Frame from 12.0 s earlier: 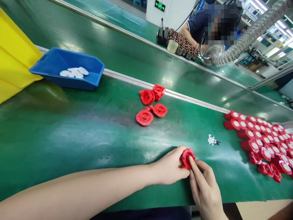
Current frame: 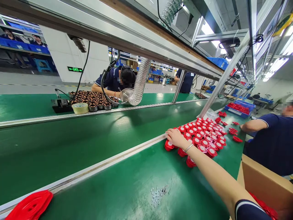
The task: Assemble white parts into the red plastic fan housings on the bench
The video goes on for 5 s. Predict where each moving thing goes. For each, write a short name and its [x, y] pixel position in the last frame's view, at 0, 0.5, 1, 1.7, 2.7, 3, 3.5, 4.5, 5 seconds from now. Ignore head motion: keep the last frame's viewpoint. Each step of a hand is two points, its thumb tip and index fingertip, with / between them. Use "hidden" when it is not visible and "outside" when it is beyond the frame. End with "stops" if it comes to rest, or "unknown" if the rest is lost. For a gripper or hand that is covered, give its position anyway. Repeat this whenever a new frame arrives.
right hand: [166, 136]/[164, 135] [164, 164]/[160, 156] outside/[128, 211] outside [163, 205]/[162, 209] [162, 205]/[161, 210] outside outside [166, 198]/[165, 196]

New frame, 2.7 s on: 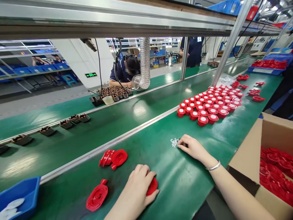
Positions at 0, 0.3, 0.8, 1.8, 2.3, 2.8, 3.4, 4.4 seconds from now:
red plastic fan housing: [151, 185] [156, 180] [157, 174] [160, 175] [162, 174] [161, 174] [162, 174] [158, 170]
left hand: [154, 188]/[156, 178] [164, 179]/[159, 177] [165, 182]/[157, 169] [161, 184]/[161, 169] [164, 183]/[162, 169] [163, 182]/[162, 168] stops
right hand: [179, 144]/[179, 147] [179, 145]/[178, 148] [173, 154]/[172, 157] [164, 173]/[157, 173] [181, 141]/[181, 141] [181, 141]/[182, 143] [180, 142]/[181, 143] [161, 179]/[153, 172]

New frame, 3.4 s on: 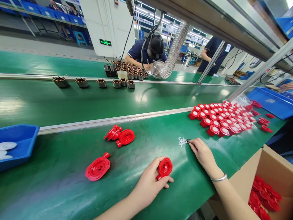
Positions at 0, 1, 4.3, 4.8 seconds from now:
red plastic fan housing: [165, 167] [161, 163] hidden hidden
red plastic fan housing: [126, 137] [126, 137] [126, 137] [133, 141]
right hand: [190, 144]/[189, 144] [168, 172]/[162, 164] [234, 141]/[234, 136] [190, 144]/[186, 142]

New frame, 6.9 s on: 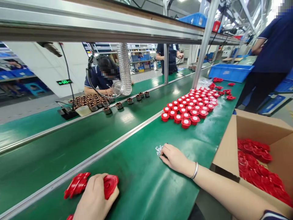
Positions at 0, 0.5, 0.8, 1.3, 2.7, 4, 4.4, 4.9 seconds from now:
red plastic fan housing: [109, 186] [131, 195] [133, 189] [140, 189] [140, 187] [140, 188] [140, 188] [136, 188]
left hand: [112, 183]/[108, 177] [141, 196]/[133, 183] [141, 194]/[136, 181] [144, 198]/[140, 177] [143, 197]/[141, 179] stops
right hand: [161, 156]/[161, 157] [161, 156]/[162, 158] [161, 156]/[161, 159] [147, 186]/[142, 189] [166, 149]/[166, 148] [165, 147]/[167, 149] [166, 149]/[168, 150] [138, 186]/[138, 189]

